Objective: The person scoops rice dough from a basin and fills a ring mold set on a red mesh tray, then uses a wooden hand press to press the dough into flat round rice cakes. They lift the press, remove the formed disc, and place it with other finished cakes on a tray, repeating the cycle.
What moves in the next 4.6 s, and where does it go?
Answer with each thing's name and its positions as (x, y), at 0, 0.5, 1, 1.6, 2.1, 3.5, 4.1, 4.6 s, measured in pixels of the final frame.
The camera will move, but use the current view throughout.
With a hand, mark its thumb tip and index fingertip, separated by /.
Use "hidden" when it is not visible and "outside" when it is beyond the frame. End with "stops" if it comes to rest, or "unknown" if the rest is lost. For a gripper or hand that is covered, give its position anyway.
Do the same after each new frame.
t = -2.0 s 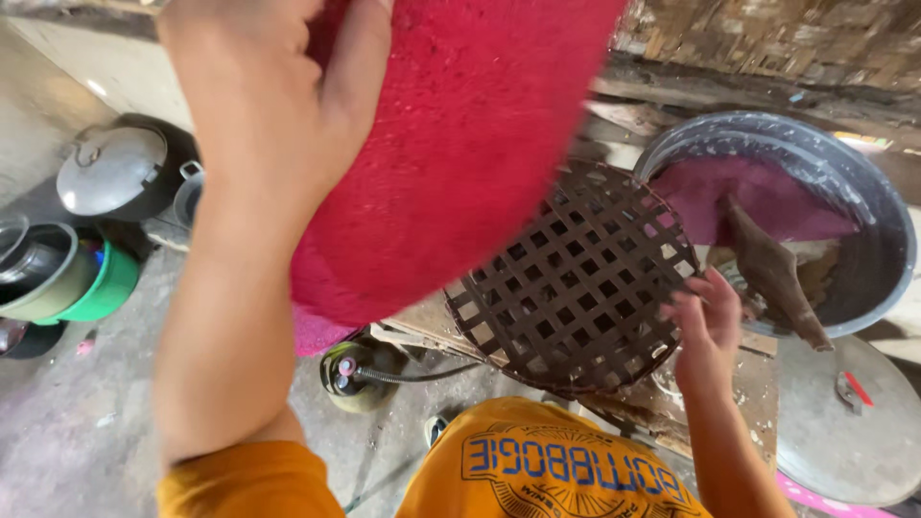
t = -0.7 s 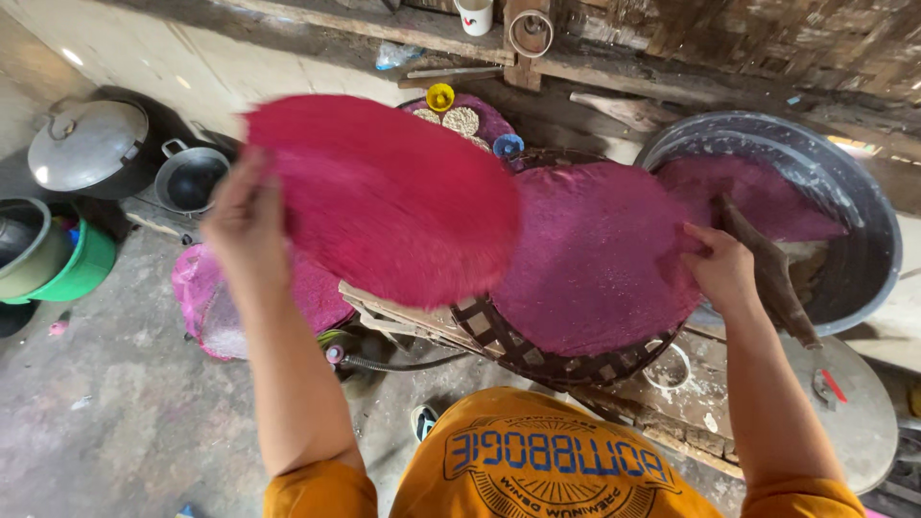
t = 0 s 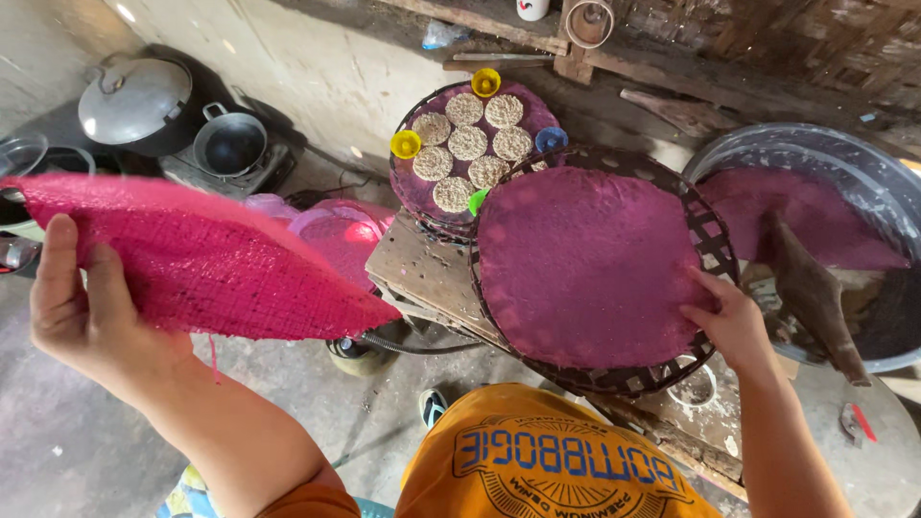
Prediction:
dark red round mesh liner: (202, 259) (227, 239) (249, 218) (267, 207) (534, 44) (730, 177) (701, 157) (587, 278)
pink-purple mesh liner: (587, 266) (587, 266) (587, 266) (587, 266) (587, 266) (587, 274) (481, 359) (202, 363)
left hand: (104, 252)/(66, 219) (149, 198)/(101, 165) (179, 183)/(136, 146) (232, 155)/(200, 114) (554, 66)/(505, 25) (535, 355)/(536, 333) (332, 339)/(328, 335) (85, 467)/(75, 422)
right hand: (679, 307)/(687, 265) (678, 314)/(687, 274) (671, 310)/(683, 267) (678, 311)/(699, 272) (697, 291)/(709, 248) (805, 180)/(834, 142) (783, 201)/(823, 128) (689, 341)/(735, 301)

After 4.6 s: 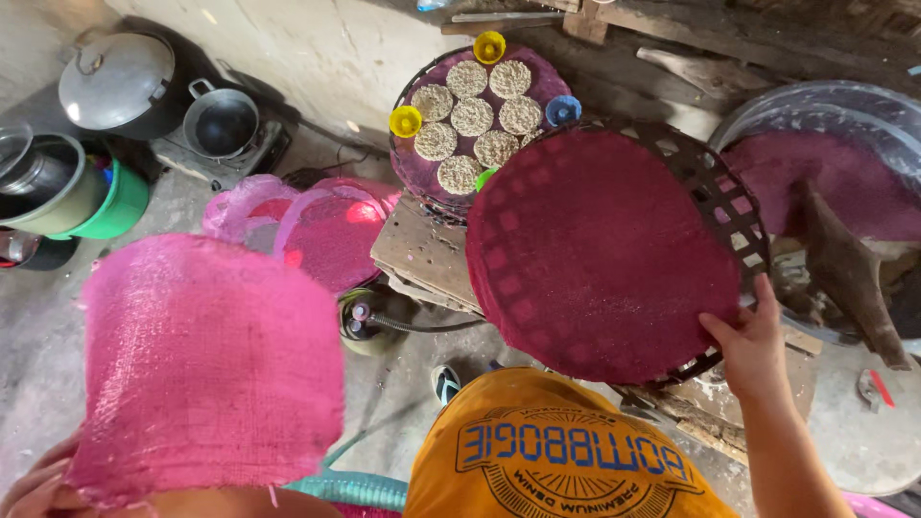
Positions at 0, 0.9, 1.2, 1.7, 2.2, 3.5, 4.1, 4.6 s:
dark red round mesh liner: (602, 256) (620, 253) stops
pink-purple mesh liner: (213, 367) (266, 393) (283, 345) (499, 222) outside (833, 113) stops
wooden press handle with white plunger: (843, 266) (843, 266) (843, 266) (843, 266) (843, 266) outside outside outside
wooden press handle with metal barrel: hidden hidden hidden hidden hidden outside (768, 214) (545, 244)
left hand: (107, 477)/(91, 434) (144, 442)/(115, 396) (205, 287)/(206, 301) (545, 272)/(566, 253) (321, 323)/(298, 319) (522, 277)/(517, 213) (708, 239)/(707, 228) (554, 203)/(606, 175)
right hand: (708, 317)/(757, 274) (736, 303)/(795, 260) (595, 361)/(632, 262) (536, 234)/(541, 189) outside (903, 352)/outside (841, 220)/outside outside

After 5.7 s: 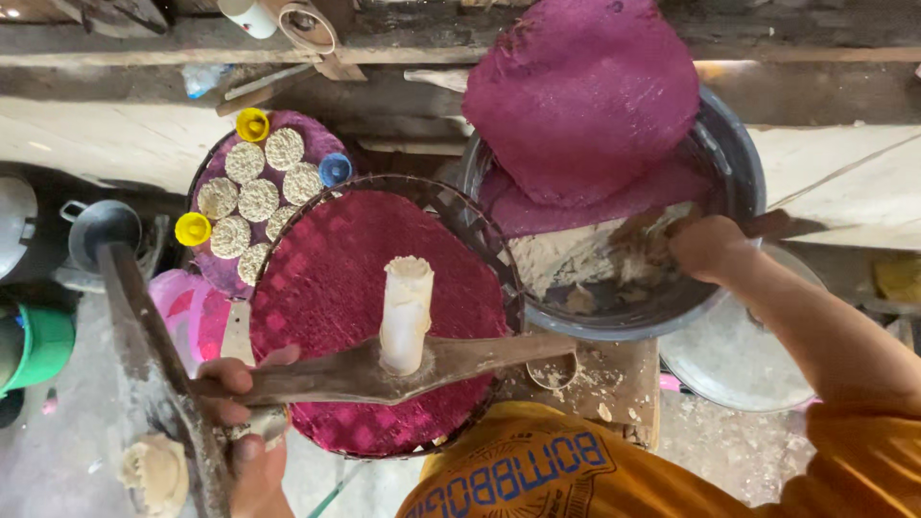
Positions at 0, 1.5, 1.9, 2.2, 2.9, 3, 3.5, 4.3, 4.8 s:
wooden press handle with white plunger: (403, 368) (486, 373) (553, 311) (551, 330) (551, 321) (557, 325) (564, 315) (570, 304) (579, 291)
wooden press handle with metal barrel: (161, 460) (355, 389) (562, 300) (572, 285) (570, 267) (579, 267) (546, 238) (534, 213) (528, 203)
wooden-handled dough spatula: (691, 235) (688, 256) (728, 257) (676, 260) (699, 295) (668, 309) (702, 285) (730, 256) (643, 296)
left hand: (255, 438)/(231, 420) (379, 362)/(398, 340) (569, 309)/(569, 259) (580, 290)/(574, 247) (565, 268)/(557, 234) (566, 270)/(560, 238) (540, 242)/(527, 218) (541, 227)/(527, 208) (548, 217)/(535, 207)
right hand: (680, 246)/(676, 241) (725, 272)/(706, 250) (771, 231)/(726, 218) (682, 246)/(683, 216) (699, 237)/(710, 227) (665, 259)/(666, 252) (728, 232)/(748, 206) (718, 220)/(734, 200) (645, 267)/(651, 247)

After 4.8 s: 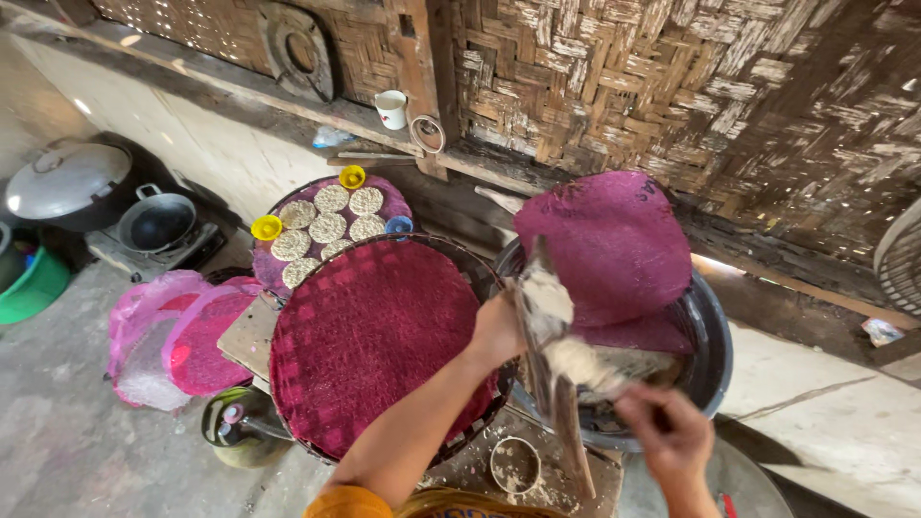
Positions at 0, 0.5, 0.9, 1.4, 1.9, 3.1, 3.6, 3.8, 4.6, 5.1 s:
wooden press handle with white plunger: (561, 403) (546, 409) (418, 406) (203, 416) (345, 469) (392, 442) (373, 429) (345, 428) (258, 505) outside
wooden press handle with metal barrel: (540, 309) (514, 312) (239, 352) outside (233, 330) (366, 284) (346, 274) (301, 267) (123, 393) outside
wooden-handled dough spatula: (622, 388) (619, 403) (590, 406) stops
white plastic ring mold: (515, 465) (515, 465) (515, 465) (521, 465) (601, 471) (453, 304) (434, 306) (391, 354) (418, 403) (412, 426)
left hand: (553, 325)/(544, 316) (520, 323)/(523, 310) (314, 359)/(323, 319) (36, 416)/(29, 405) (269, 360)/(284, 312) (364, 322)/(378, 305) (342, 316)/(353, 300) (301, 314)/(309, 298) (135, 430)/(143, 405) outside
right hand: (626, 391)/(635, 376) (626, 411)/(630, 395) (568, 461)/(574, 459) (541, 460)/(551, 466) (617, 466)/(611, 467) (478, 308)/(488, 277) (473, 328)/(489, 293) (562, 419)/(545, 381) (429, 391)/(435, 370) (427, 418)/(436, 384)

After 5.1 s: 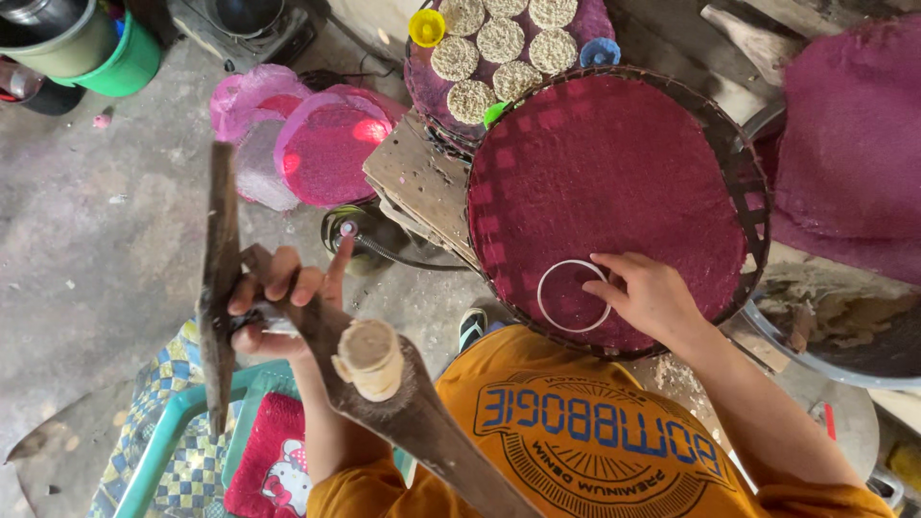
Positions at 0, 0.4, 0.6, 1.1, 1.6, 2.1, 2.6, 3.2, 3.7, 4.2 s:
wooden press handle with white plunger: (377, 388) (483, 336) (580, 332) (709, 262) (638, 262) (700, 269) (699, 259) (659, 242) (670, 288) (657, 297)
wooden press handle with metal barrel: (219, 295) (294, 222) (417, 196) (558, 237) (581, 246) (600, 297) (641, 286) (611, 258) (623, 297) (612, 297)
left hand: (250, 339)/(238, 317) (338, 267)/(330, 233) (460, 227)/(469, 158) (556, 270)/(579, 227) (582, 279)/(602, 240) (533, 206)/(583, 56) (518, 130)/(590, 95) (484, 112)/(542, 82) (512, 149)/(564, 144) (509, 144)/(560, 143)
right hand: (586, 289)/(596, 256) (607, 331)/(568, 292) (608, 345)/(545, 298) (653, 319)/(743, 203) (607, 327)/(648, 247) (780, 336)/(674, 325) (766, 305)/(710, 322) (720, 285)/(697, 310) (732, 344)/(713, 335) (713, 349)/(699, 332)

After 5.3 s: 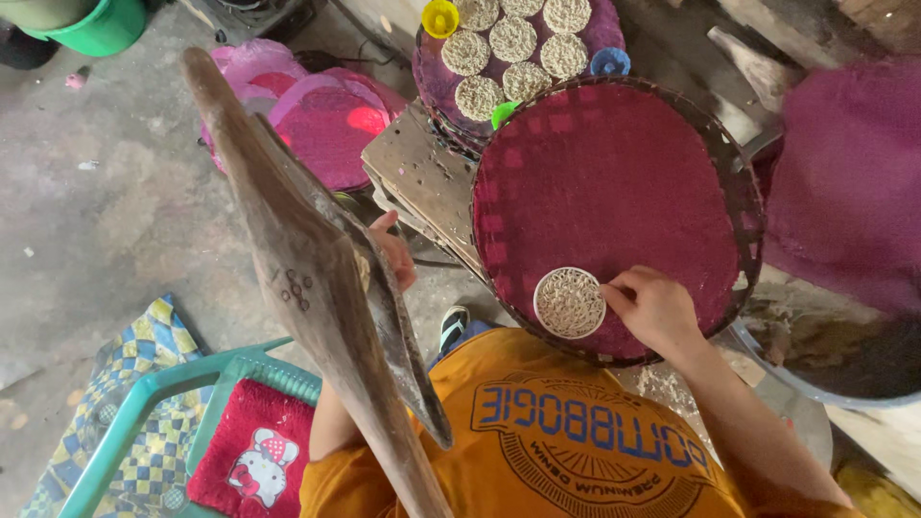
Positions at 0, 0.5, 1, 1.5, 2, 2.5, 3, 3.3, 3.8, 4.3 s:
wooden press handle with white plunger: (309, 281) (315, 287) (330, 289) (590, 194) (623, 200) (574, 193) (601, 223) (583, 219) (691, 179) (860, 353)
wooden press handle with metal barrel: (377, 288) (385, 297) (402, 296) (543, 208) (584, 215) (548, 213) (573, 234) (551, 229) (655, 164) (681, 282)
white plastic ring mold: (570, 302) (575, 284) (538, 243) (531, 249) stops
left hand: (377, 259)/(386, 221) (379, 268)/(386, 231) (386, 268)/(392, 233) (532, 225)/(531, 155) (466, 75)/(525, 52) (423, 64)/(475, 52) (455, 99)/(499, 108) (426, 82)/(491, 76) (641, 199)/(628, 176) (631, 276)/(643, 261)
right hand: (604, 290)/(616, 292) (608, 271)/(619, 270) (568, 227)/(577, 227) (640, 234)/(576, 266) (676, 215)/(657, 270) (630, 209)/(625, 258) (658, 240)/(655, 263) (641, 247)/(635, 278) (705, 206)/(685, 199) (866, 306)/outside

